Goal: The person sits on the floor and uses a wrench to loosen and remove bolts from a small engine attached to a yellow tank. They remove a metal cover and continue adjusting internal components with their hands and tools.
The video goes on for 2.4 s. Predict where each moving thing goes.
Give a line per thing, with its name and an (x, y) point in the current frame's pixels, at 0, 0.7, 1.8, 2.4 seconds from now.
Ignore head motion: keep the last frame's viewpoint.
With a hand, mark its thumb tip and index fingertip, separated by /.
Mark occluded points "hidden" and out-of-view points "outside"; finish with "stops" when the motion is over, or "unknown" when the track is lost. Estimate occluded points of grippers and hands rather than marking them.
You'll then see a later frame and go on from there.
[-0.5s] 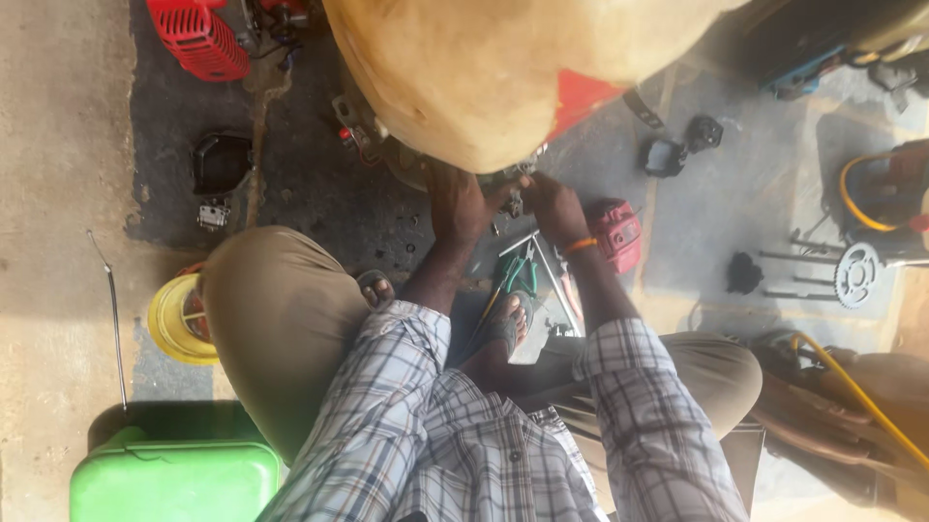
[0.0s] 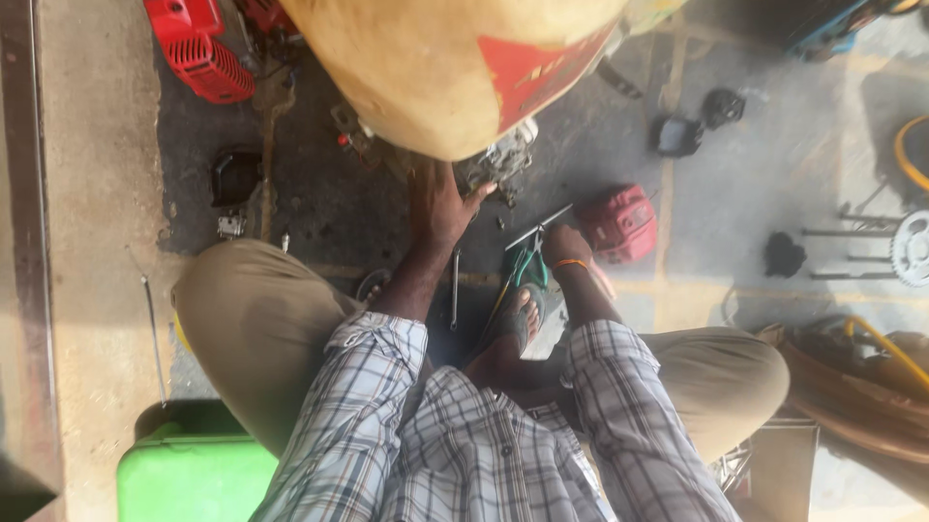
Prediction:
green-handled pliers: (527, 265) (541, 270) hidden (551, 249)
left hand: (494, 190)/(439, 141) (437, 176)/(412, 187) (416, 173)/(405, 180) (381, 194)/(373, 206)
right hand: (549, 232)/(553, 231) (544, 252)/(558, 242) (514, 208)/(511, 203) (645, 86)/(644, 86)

